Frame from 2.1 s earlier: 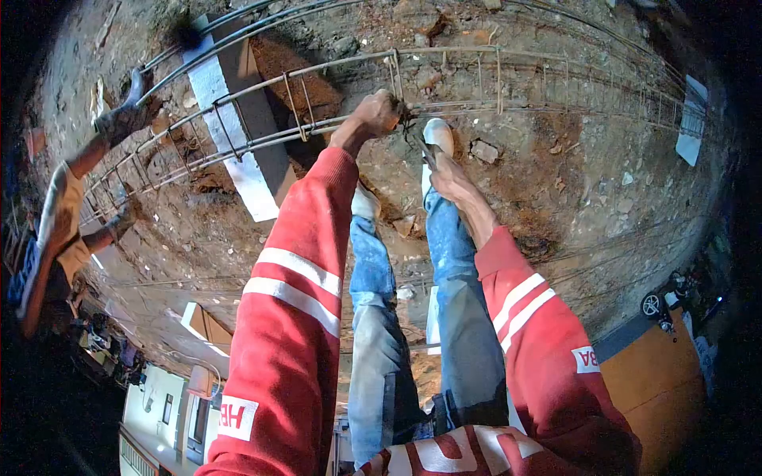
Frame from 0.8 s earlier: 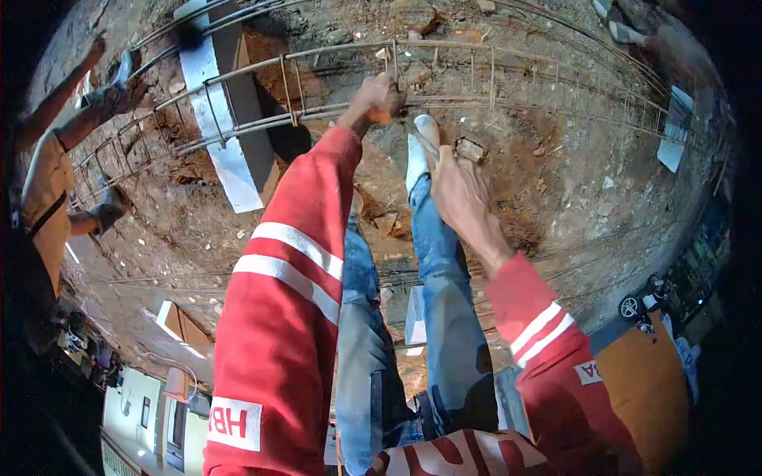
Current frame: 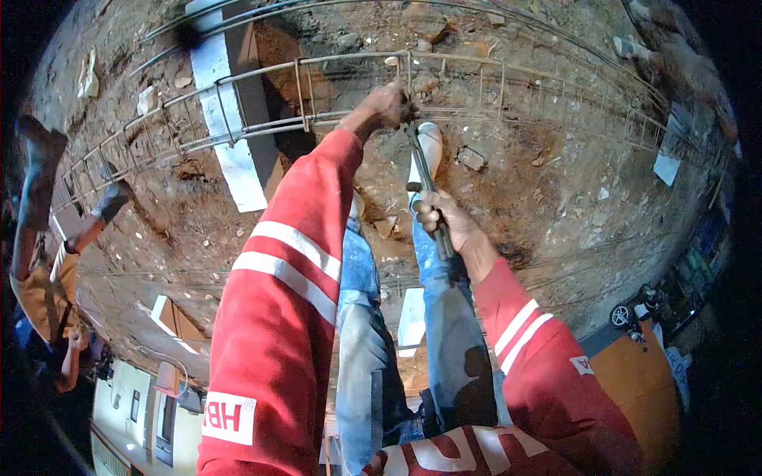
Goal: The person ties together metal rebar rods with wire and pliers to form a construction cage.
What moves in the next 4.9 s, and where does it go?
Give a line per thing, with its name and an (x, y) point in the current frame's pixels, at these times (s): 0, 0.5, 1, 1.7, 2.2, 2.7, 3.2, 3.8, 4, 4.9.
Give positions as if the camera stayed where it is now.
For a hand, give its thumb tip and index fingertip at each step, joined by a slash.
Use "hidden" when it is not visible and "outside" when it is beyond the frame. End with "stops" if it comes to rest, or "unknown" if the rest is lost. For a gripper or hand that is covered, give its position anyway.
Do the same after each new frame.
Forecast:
long metal pliers: (429, 190) (436, 111) (437, 182) (446, 191) (446, 182) (448, 199) (417, 204) (416, 212) (427, 179) (424, 174)
thin tie wire: (410, 119) (401, 118) (389, 116) (437, 136) (426, 149) (418, 132) (403, 132) (401, 129) (405, 135) (406, 134)
left hand: (413, 112)/(401, 118) (385, 119)/(380, 118) (383, 112)/(376, 111) (439, 136)/(439, 148) (435, 150)/(420, 147) (416, 128)/(426, 134) (413, 136)/(402, 139) (400, 140)/(396, 134) (404, 136)/(401, 132) (409, 142)/(402, 137)
right hand: (424, 193)/(414, 193) (478, 125)/(471, 105) (430, 202)/(431, 198) (440, 209)/(440, 202) (446, 206)/(446, 173) (462, 239)/(466, 200) (454, 236)/(442, 204) (432, 241)/(426, 208) (430, 213)/(430, 191) (430, 206)/(433, 186)

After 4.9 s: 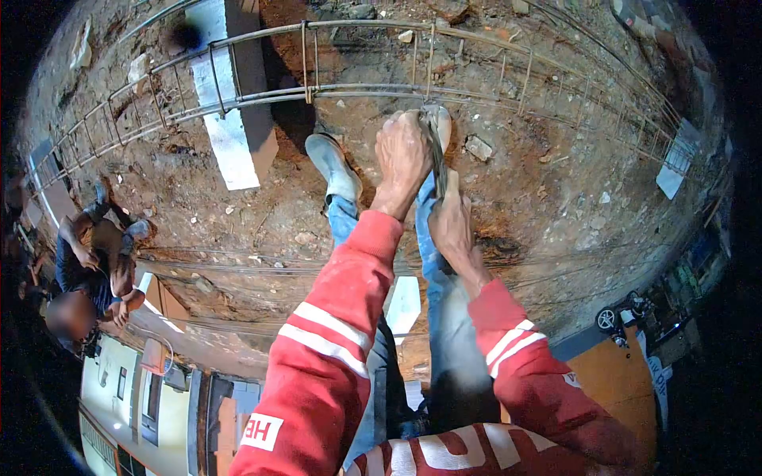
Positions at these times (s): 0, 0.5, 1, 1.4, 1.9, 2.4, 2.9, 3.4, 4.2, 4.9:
long metal pliers: (437, 161) (435, 159) (446, 182) (467, 188) (481, 167) (426, 171) (433, 162) (421, 156) (423, 153) (449, 152)
thin tie wire: (421, 115) (411, 90) (420, 89) (417, 92) (414, 95) (411, 99) (421, 100) (415, 103) (418, 105) (426, 105)
left hand: (425, 125)/(416, 117) (418, 89)/(397, 88) (417, 97)/(416, 91) (424, 107)/(397, 91) (416, 93)/(395, 88) (419, 102)/(398, 100) (434, 90)/(419, 94) (427, 89)/(407, 95) (433, 90)/(416, 94) (434, 88)/(410, 84)
right hand: (440, 197)/(446, 175) (435, 199)/(433, 190) (439, 221)/(437, 215) (469, 212)/(465, 217) (482, 201)/(480, 192) (426, 206)/(421, 194) (436, 196)/(436, 180) (428, 200)/(419, 179) (427, 178)/(433, 172) (447, 193)/(464, 182)

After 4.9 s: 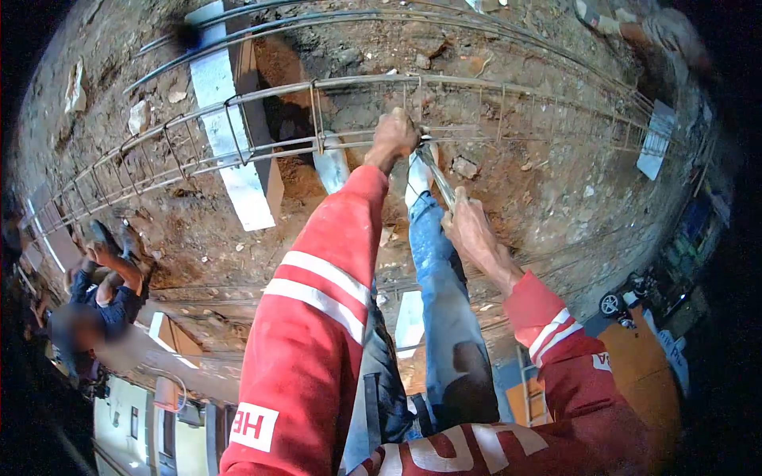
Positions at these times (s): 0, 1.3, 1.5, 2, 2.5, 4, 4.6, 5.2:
long metal pliers: (441, 182) (437, 194) (426, 198) (441, 187) (454, 147) hidden (453, 204) (448, 234)
thin tie wire: (418, 144) (423, 135) (419, 136) (413, 167) (420, 149) hidden (440, 150) hidden
left hand: (423, 129)/(402, 126) (424, 123)/(404, 125) (416, 122)/(406, 121) (408, 172)/(410, 170) (417, 160)/(429, 165) (434, 152)/(424, 155) (447, 145)/(449, 156) (440, 149)/(424, 151)
right hand: (443, 217)/(456, 206) (440, 225)/(422, 224) (421, 231)/(420, 225) (457, 227)/(458, 195) (486, 176)/(484, 157) (437, 217)/(444, 219) (450, 224)/(458, 221) (456, 215)/(446, 223)

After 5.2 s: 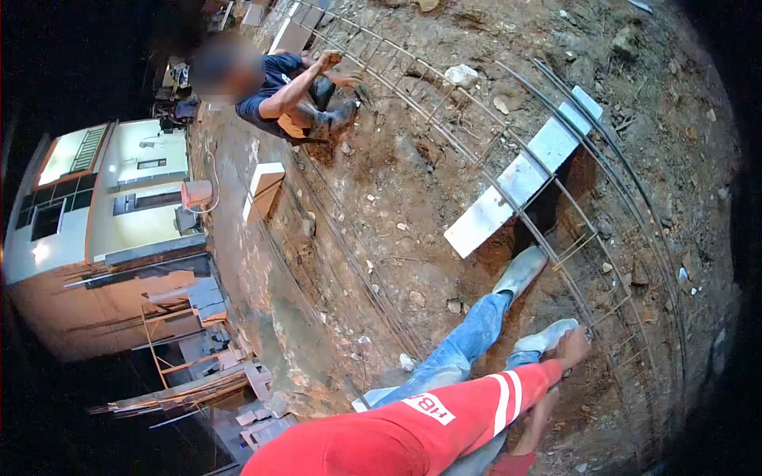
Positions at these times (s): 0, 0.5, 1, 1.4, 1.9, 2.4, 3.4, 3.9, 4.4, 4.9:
long metal pliers: (539, 391) (522, 399) (534, 373) (577, 418) (597, 357) (593, 337) (583, 303) stops
thin tie wire: hidden hidden (548, 352) (522, 398) (470, 366) (411, 272) (477, 244) (513, 220) (517, 221) (518, 229)
left hand: (588, 343)/(580, 333) (559, 341)/(553, 343) (547, 351)/(536, 355) (524, 403)/(524, 404) (472, 365)/(478, 369) (397, 224)/(400, 232) (483, 229)/(480, 235) (524, 220)/(520, 204) (523, 215)/(519, 208) (526, 210)/(523, 208)
right hand: (550, 386)/(539, 383) (526, 381)/(529, 373) (525, 402)/(526, 392) (570, 419)/(572, 410) (603, 347)/(604, 340) (435, 298)/(454, 287) (477, 257)/(475, 253) (505, 237)/(505, 236) (516, 229)/(512, 224) (517, 235)/(518, 229)

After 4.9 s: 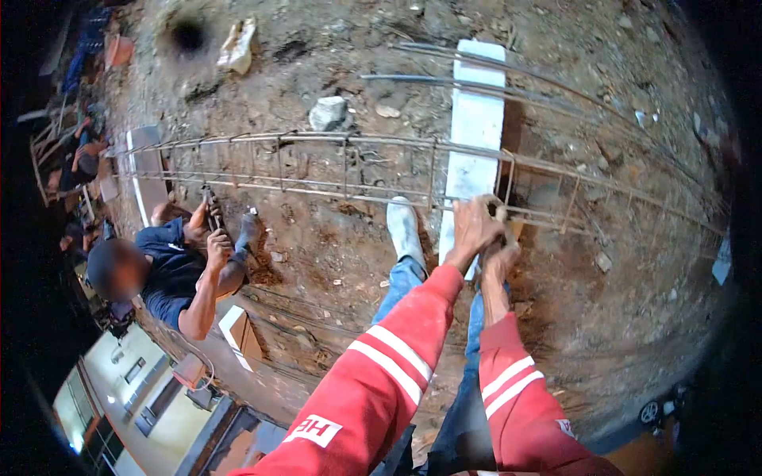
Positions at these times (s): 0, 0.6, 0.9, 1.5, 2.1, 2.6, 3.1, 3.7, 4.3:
thin tie wire: (502, 226) (497, 222) (497, 217) (492, 218) (495, 217) (504, 215) stops
left hand: (503, 210)/(496, 208) (505, 219)/(498, 210) (498, 219)/(496, 208) (500, 217)/(489, 207) (496, 204)/(490, 204) (503, 214)/(492, 207) (503, 208)/(498, 207) (500, 220)/(498, 216) (493, 231)/(488, 227)
right hand: (502, 227)/(497, 219) (495, 234)/(492, 229) (497, 222)/(492, 225) (490, 218)/(487, 224) (494, 219)/(491, 223) (503, 211)/(503, 219) (507, 223)/(510, 225) (510, 202)/(510, 194) (516, 209)/(514, 193)

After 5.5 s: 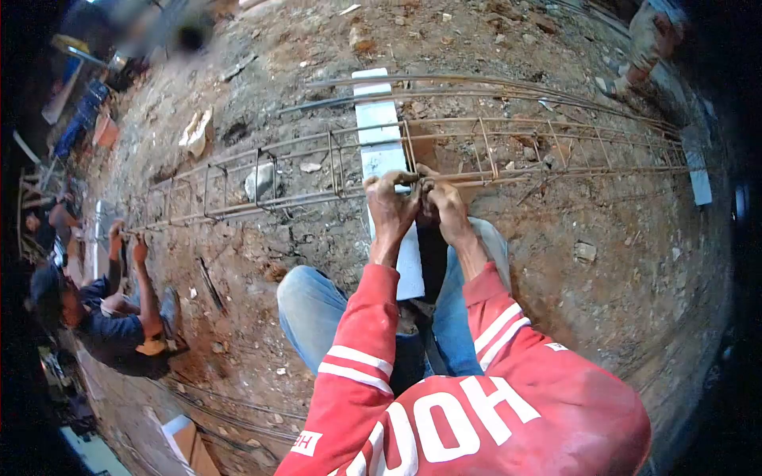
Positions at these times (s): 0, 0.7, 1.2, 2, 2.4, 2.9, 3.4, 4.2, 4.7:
long metal pliers: (532, 192) (532, 192) (532, 192) (532, 192) (532, 192) (542, 189) (501, 240) (474, 214) (489, 238)
thin tie wire: (421, 186) (417, 196) (415, 187) (429, 184) (431, 181) (419, 180) (424, 187) (447, 184) (429, 180)
left hand: (421, 184)/(415, 179) (416, 189)/(412, 185) (408, 187)/(407, 186) (427, 178)/(430, 177) (432, 174)/(423, 177) (430, 163)/(417, 174) (433, 170)/(423, 180) (444, 171)/(433, 165) (440, 171)/(425, 168)
right hand: (429, 194)/(421, 169) (412, 208)/(422, 207) (408, 210)/(424, 188) (424, 203)/(440, 198) (488, 209)/(514, 197) (572, 160)/(579, 160) (473, 234)/(470, 227) (450, 214)/(450, 195) (430, 230)/(437, 215)

